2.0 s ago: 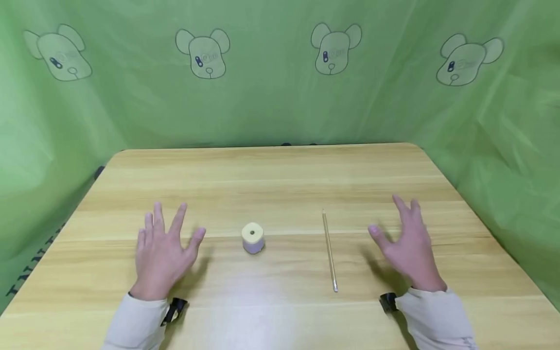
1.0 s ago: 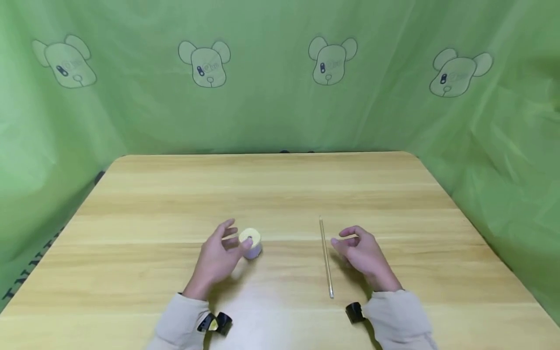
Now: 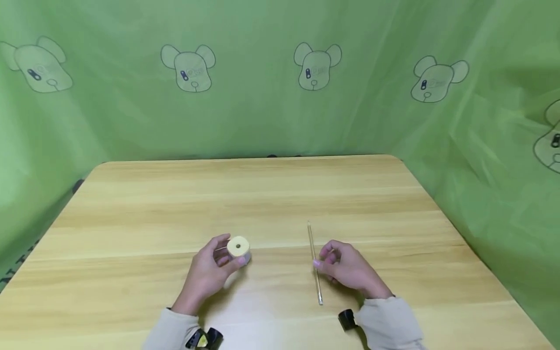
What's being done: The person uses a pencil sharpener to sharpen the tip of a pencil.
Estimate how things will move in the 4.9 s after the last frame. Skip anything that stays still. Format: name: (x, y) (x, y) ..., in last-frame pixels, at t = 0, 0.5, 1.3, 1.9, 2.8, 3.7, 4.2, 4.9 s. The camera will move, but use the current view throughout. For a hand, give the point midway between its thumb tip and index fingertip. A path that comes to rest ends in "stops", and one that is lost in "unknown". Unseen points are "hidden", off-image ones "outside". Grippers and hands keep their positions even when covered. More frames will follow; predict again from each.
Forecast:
yellow wooden pencil: (315, 262) (315, 262) (315, 260) (317, 250) (321, 230) (308, 240) (300, 246) (296, 252)
left hand: (252, 245) (256, 247) (258, 251) (256, 248) (250, 244) (251, 241) (255, 244) (265, 249)
right hand: (329, 260) (325, 267) (330, 275) (333, 262) (342, 243) (338, 245) (334, 248) (330, 251)

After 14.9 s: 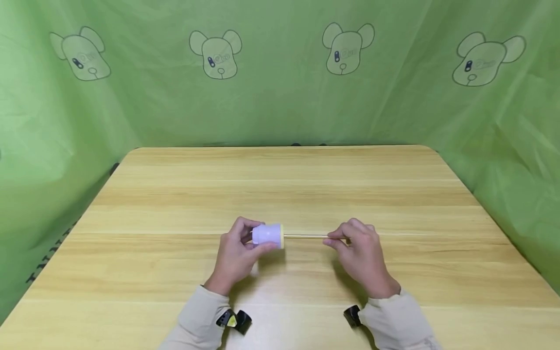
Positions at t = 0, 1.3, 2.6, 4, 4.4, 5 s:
yellow wooden pencil: (315, 236) (316, 230) (321, 233) (319, 238) (318, 238) (321, 246)

